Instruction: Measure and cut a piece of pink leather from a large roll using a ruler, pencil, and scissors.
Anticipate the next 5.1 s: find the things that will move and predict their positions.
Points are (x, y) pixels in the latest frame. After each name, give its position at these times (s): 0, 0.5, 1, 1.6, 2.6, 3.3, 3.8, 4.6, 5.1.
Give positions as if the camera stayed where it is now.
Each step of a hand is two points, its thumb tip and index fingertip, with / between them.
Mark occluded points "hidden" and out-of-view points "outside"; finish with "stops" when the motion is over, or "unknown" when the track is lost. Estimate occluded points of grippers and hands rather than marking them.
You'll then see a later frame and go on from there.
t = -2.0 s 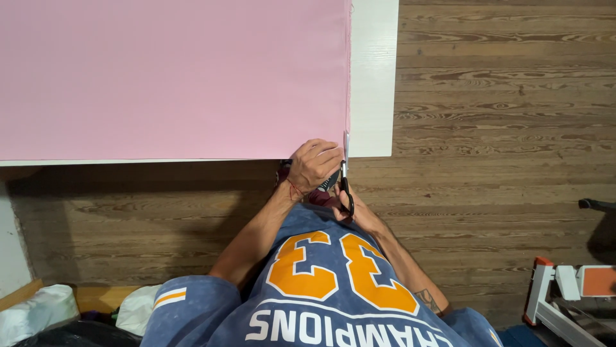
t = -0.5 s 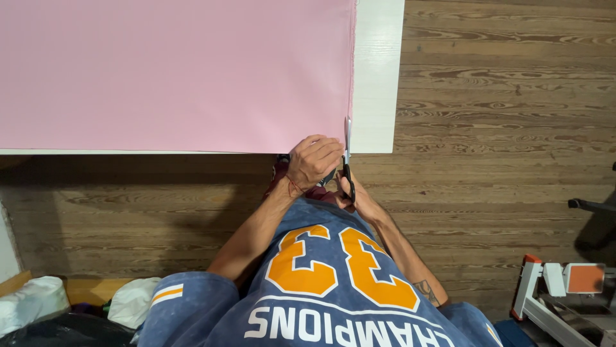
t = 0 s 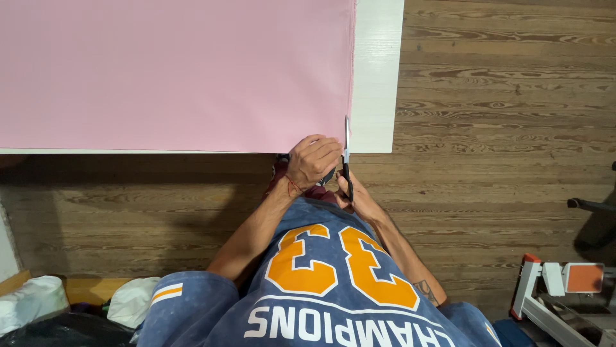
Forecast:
black-handled scissors: (346, 161) (345, 158) (347, 156) (346, 155) (345, 152) (351, 144) (351, 142) (352, 134) (353, 133)
left hand: (340, 153)/(340, 152) (338, 154)/(340, 153) (339, 155)/(341, 153) (338, 154)/(340, 152) (337, 158)/(333, 151) (333, 159)/(338, 151) (334, 160)/(335, 155) (331, 161)/(331, 159) (331, 161)/(329, 161)
right hand: (342, 176)/(338, 183) (344, 171)/(337, 178) (346, 169)/(339, 177) (343, 168)/(339, 174) (342, 162)/(333, 166) (347, 155)/(338, 160) (348, 152)/(337, 154) (351, 141)/(340, 151) (350, 142)/(340, 148)

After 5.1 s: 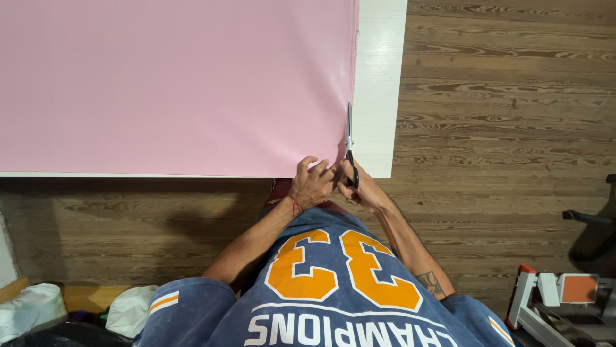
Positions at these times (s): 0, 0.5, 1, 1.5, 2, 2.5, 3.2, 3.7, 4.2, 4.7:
black-handled scissors: (350, 148) (350, 144) (350, 137) (350, 131) (352, 124) (351, 120) (350, 111) (352, 109) (350, 134) (349, 136)
left hand: (330, 175)/(328, 175) (329, 176)/(328, 176) (332, 178)/(328, 179) (334, 180)/(333, 179) (337, 182)/(336, 180) (337, 181)/(339, 176) (333, 182)/(343, 174) (342, 186)/(347, 171) (344, 184)/(345, 156) (336, 193)/(345, 165)
right hand: (348, 158)/(338, 162) (347, 153)/(338, 159) (348, 147)/(336, 149) (349, 142)/(336, 145) (352, 132)/(338, 160) (349, 130)/(335, 145) (346, 121)/(335, 130) (352, 113)/(342, 131) (358, 125)/(361, 167) (348, 143)/(339, 163)

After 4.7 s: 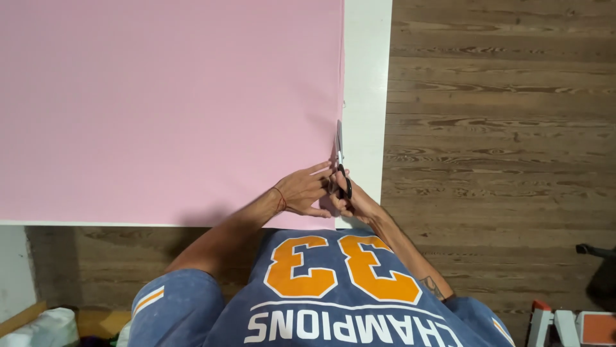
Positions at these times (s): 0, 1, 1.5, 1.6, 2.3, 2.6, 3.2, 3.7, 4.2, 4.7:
black-handled scissors: (341, 162) (345, 159) (346, 158) (347, 154) (350, 151) (349, 147) (351, 145) (353, 138) (354, 133) (356, 132)
left hand: (331, 217)/(338, 189) (334, 223)/(328, 196) (336, 224)/(335, 196) (336, 223)/(334, 196) (336, 225)/(339, 199) (336, 227)/(341, 199) (335, 228)/(341, 200) (333, 228)/(348, 198) stops
right hand: (341, 169)/(333, 188) (342, 169)/(334, 174) (345, 165)/(335, 172) (347, 162)/(336, 171) (350, 159)/(340, 169) (351, 155)/(337, 163) (347, 151)/(336, 156) (351, 147)/(340, 154) (353, 141)/(340, 150) (352, 140)/(344, 149)

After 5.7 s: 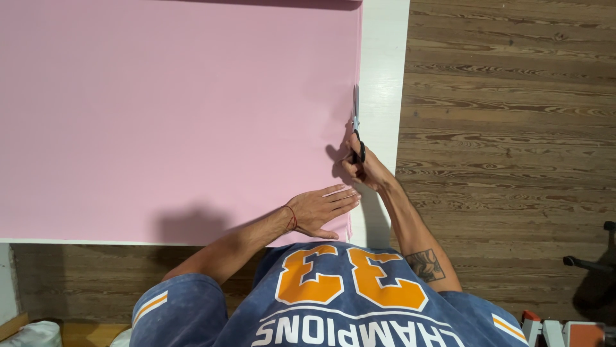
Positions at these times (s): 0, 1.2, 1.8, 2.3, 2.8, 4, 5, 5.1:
black-handled scissors: (356, 126) (359, 113) (362, 108) (364, 108) (365, 103) (366, 91) (366, 75) (367, 74)
right hand: (354, 132)/(347, 150) (357, 119)/(350, 138) (361, 113)/(355, 133) (362, 113)/(356, 131) (363, 108)/(360, 128) (363, 97)/(360, 114) (363, 79)/(357, 103) (363, 78)/(358, 102)

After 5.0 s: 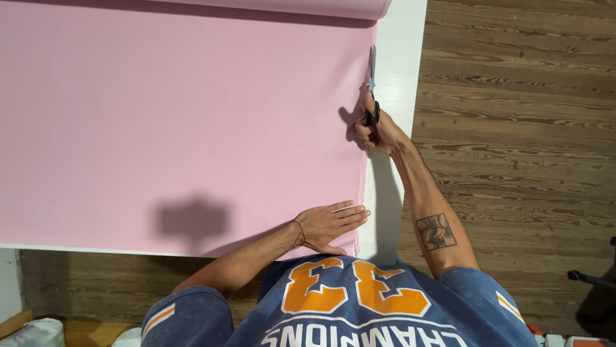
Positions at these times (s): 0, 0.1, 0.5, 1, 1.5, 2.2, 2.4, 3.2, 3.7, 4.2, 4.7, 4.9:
black-handled scissors: (372, 88) (373, 87) (372, 85) (376, 80) (378, 77) (376, 79) (379, 76) (286, 169) (343, 119) stops
thin pink leather strip: hidden hidden hidden (367, 172) (367, 172) (367, 172) (361, 217) (344, 231) (402, 191) (426, 197) (394, 52) (375, 43)
left hand: (345, 253)/(364, 220) (345, 253)/(363, 221) (345, 253)/(363, 220) (342, 254)/(361, 222) (342, 253)/(361, 223) (348, 257)/(361, 228) (347, 254)/(359, 226) (354, 258)/(354, 259) (375, 219)/(383, 217) (432, 206)/(431, 187) (434, 200)/(421, 184) (435, 198)/(420, 186)
right hand: (369, 92)/(363, 115) (369, 91)/(364, 114) (366, 90)/(365, 109) (374, 84)/(367, 104) (381, 76)/(367, 99) (375, 75)/(366, 96) (375, 75)/(369, 100) (303, 192)/(296, 172) (417, 184)/(423, 170) (417, 200)/(411, 192) (400, 45)/(400, 45) (390, 30)/(392, 38)

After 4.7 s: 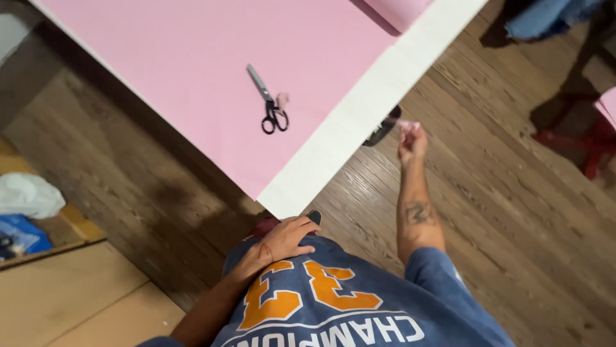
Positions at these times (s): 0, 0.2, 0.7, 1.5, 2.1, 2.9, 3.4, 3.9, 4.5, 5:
thin pink leather strip: (408, 126) (403, 111) hidden hidden hidden hidden hidden hidden hidden hidden
left hand: (314, 250)/(318, 229) (312, 246)/(312, 228) (305, 239)/(306, 222) (233, 206)/(241, 190) (189, 145)/(200, 132) outside outside outside outside outside
right hand: (415, 124)/(415, 124) (418, 108)/(418, 117) (422, 179)/(417, 178) (343, 145)/(349, 140) (276, 77)/(287, 71) outside outside outside outside outside

